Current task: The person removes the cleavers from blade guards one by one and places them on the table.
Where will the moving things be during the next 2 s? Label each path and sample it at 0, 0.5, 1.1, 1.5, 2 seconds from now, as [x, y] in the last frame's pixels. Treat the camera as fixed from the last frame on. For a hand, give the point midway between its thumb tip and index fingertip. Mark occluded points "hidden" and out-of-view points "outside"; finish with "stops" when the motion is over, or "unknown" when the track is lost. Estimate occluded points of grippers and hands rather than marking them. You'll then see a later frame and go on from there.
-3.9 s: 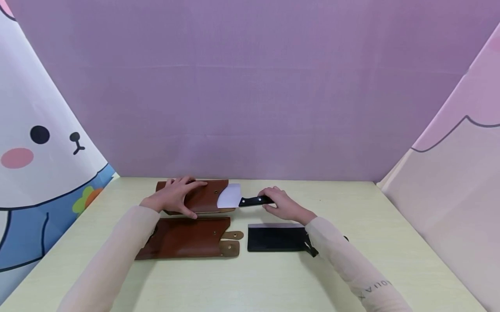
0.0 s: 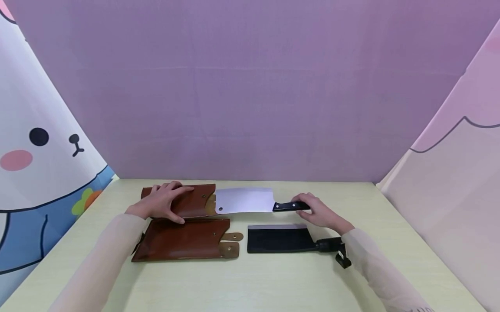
silver cleaver with black handle: [259, 202] [264, 201] [273, 200] [277, 201] [283, 202]
right hand: [293, 209] [298, 208] [306, 208] [311, 210] [315, 211]

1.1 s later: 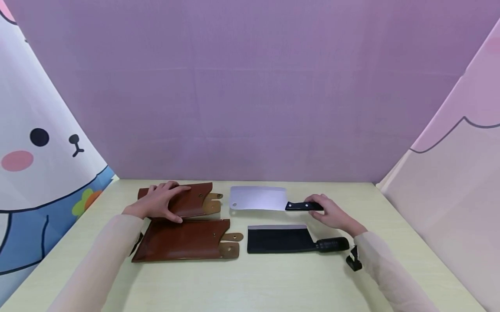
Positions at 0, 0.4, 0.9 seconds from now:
silver cleaver with black handle: [273, 200] [277, 201] [283, 202]

